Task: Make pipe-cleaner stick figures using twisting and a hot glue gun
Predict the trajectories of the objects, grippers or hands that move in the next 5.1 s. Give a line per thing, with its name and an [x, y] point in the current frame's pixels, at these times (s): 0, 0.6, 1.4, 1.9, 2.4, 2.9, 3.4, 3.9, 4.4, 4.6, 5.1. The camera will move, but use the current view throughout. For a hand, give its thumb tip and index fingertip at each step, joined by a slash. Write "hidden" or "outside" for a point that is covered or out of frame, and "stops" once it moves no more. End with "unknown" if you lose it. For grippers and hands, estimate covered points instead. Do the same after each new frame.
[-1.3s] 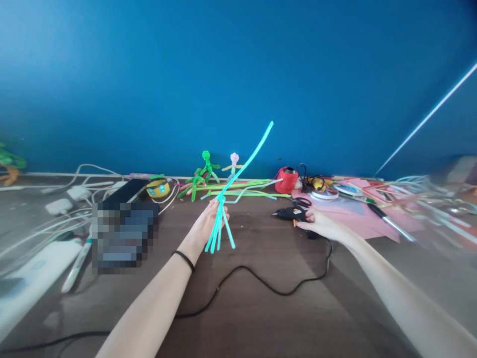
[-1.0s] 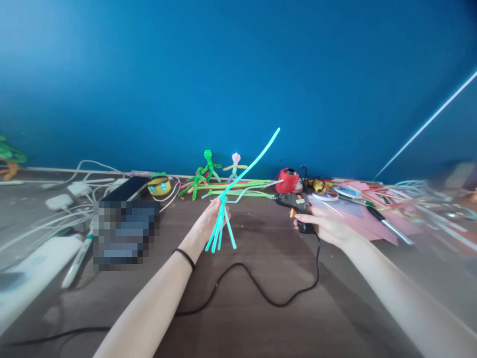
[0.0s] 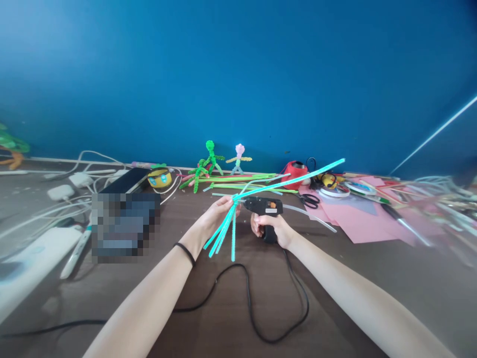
left hand: [233, 203]/[233, 203] [234, 203]/[234, 202] [233, 203]/[234, 203] [234, 203]/[234, 203] [234, 203]/[233, 203] [233, 202]/[234, 203] [234, 203]/[234, 203] [226, 198]/[228, 197] [225, 198]/[226, 196] [228, 200]/[230, 199] [235, 206]/[235, 206]
right hand: [256, 220]/[259, 227] [258, 222]/[262, 228] [259, 223]/[263, 230] [259, 224]/[264, 230] [259, 224]/[264, 229] [259, 224]/[264, 230] [259, 223]/[261, 229] [265, 209]/[260, 209] [265, 197]/[263, 212] [265, 200]/[276, 220] [259, 206]/[259, 193]

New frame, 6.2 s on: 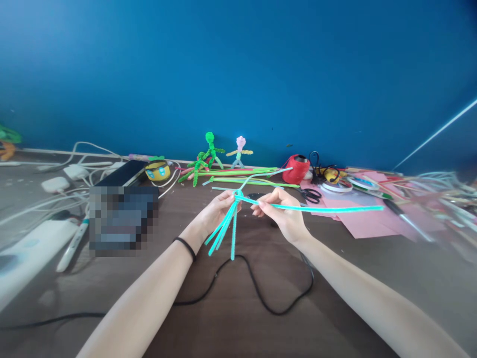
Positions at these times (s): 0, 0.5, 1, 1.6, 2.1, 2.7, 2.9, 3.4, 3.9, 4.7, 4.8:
teal pipe-cleaner figure: [238, 197] [237, 197] [240, 199] [243, 198] [245, 200] [248, 202] [249, 202] stops
left hand: [237, 198]/[238, 197] [237, 197]/[237, 197] [238, 200]/[239, 198] [239, 201]/[243, 199] [240, 203]/[244, 199] [245, 205]/[248, 203] [246, 205]/[252, 206] [247, 206]/[253, 207] [248, 205]/[255, 204] [255, 198]/[249, 202] [255, 199]/[250, 202]
right hand: [260, 203]/[268, 208] [258, 203]/[264, 207] [256, 203]/[263, 207] [260, 204]/[256, 202] [261, 205]/[263, 207] [257, 207]/[254, 206] [257, 207]/[255, 207] stops

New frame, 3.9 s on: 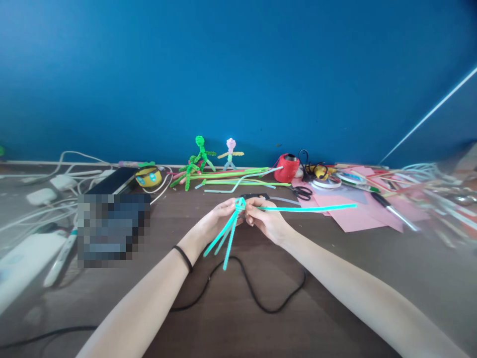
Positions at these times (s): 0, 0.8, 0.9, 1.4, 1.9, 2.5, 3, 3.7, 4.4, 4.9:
teal pipe-cleaner figure: [240, 205] [242, 205] [242, 205] [241, 206] [240, 207] [241, 210] [241, 209] [243, 209] [229, 200] [226, 198]
left hand: [237, 208]/[244, 206] [243, 200]/[239, 204] [243, 201]/[240, 204] [241, 202]/[240, 206] [241, 201]/[241, 206] [240, 206]/[239, 209] [241, 208]/[238, 209] [241, 210]/[238, 211] [226, 200]/[226, 202] [225, 199]/[224, 200]
right hand: [246, 207]/[246, 210] [247, 203]/[247, 210] [247, 204]/[247, 211] [247, 203]/[245, 209] [248, 205]/[245, 200] [249, 204]/[244, 205] [250, 202]/[247, 203] [252, 199]/[249, 198] [261, 209]/[276, 215] [266, 213]/[263, 209]

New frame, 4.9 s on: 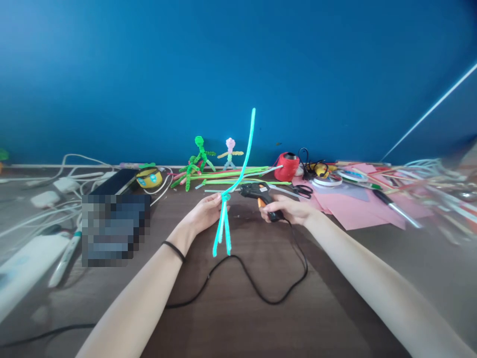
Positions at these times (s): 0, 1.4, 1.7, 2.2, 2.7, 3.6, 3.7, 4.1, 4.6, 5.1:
right hand: [265, 212]/[262, 209] [249, 215]/[258, 223] [250, 215]/[258, 223] [250, 216]/[257, 222] [250, 216]/[256, 224] [250, 216]/[255, 225] [250, 216]/[254, 224] [250, 216]/[252, 222] [251, 215]/[253, 219] [252, 207]/[251, 213]

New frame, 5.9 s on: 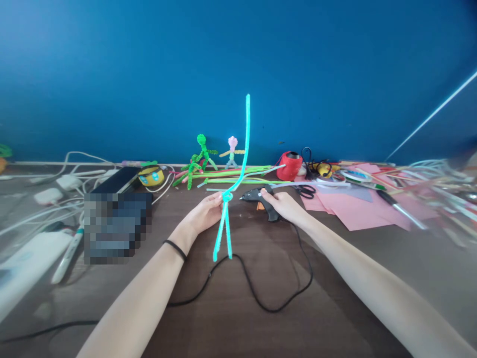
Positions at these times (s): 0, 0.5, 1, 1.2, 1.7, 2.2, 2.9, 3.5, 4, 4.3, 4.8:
teal pipe-cleaner figure: [227, 197] [228, 199] [236, 203] [237, 205] [236, 204] [237, 204] [242, 206] stops
left hand: [225, 199]/[226, 200] [227, 201]/[228, 201] [235, 205]/[233, 206] [236, 207]/[234, 208] [234, 205]/[235, 204] [235, 205]/[237, 204] [238, 207]/[242, 206] [239, 209]/[246, 208] stops
right hand: [260, 191]/[273, 210] [265, 195]/[275, 209] [250, 203]/[250, 193] [251, 202]/[255, 205] [248, 206]/[258, 209] [248, 209]/[248, 205] [249, 209]/[246, 208] [250, 209]/[248, 210] [252, 212]/[249, 212] stops

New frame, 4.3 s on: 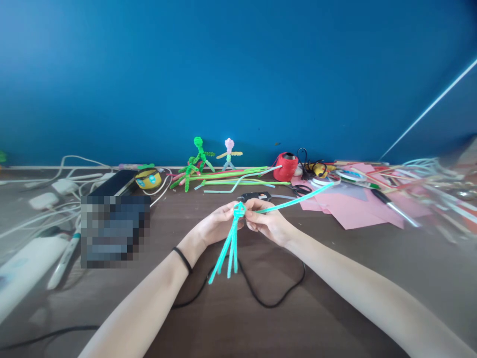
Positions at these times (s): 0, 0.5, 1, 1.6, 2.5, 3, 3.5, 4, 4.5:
left hand: [237, 213]/[239, 213] [237, 213]/[240, 213] [237, 213]/[242, 211] [241, 202]/[239, 207] [240, 214]/[238, 214] [237, 197]/[238, 200] [244, 205]/[240, 210] [242, 203]/[242, 208] [241, 212]/[241, 211]

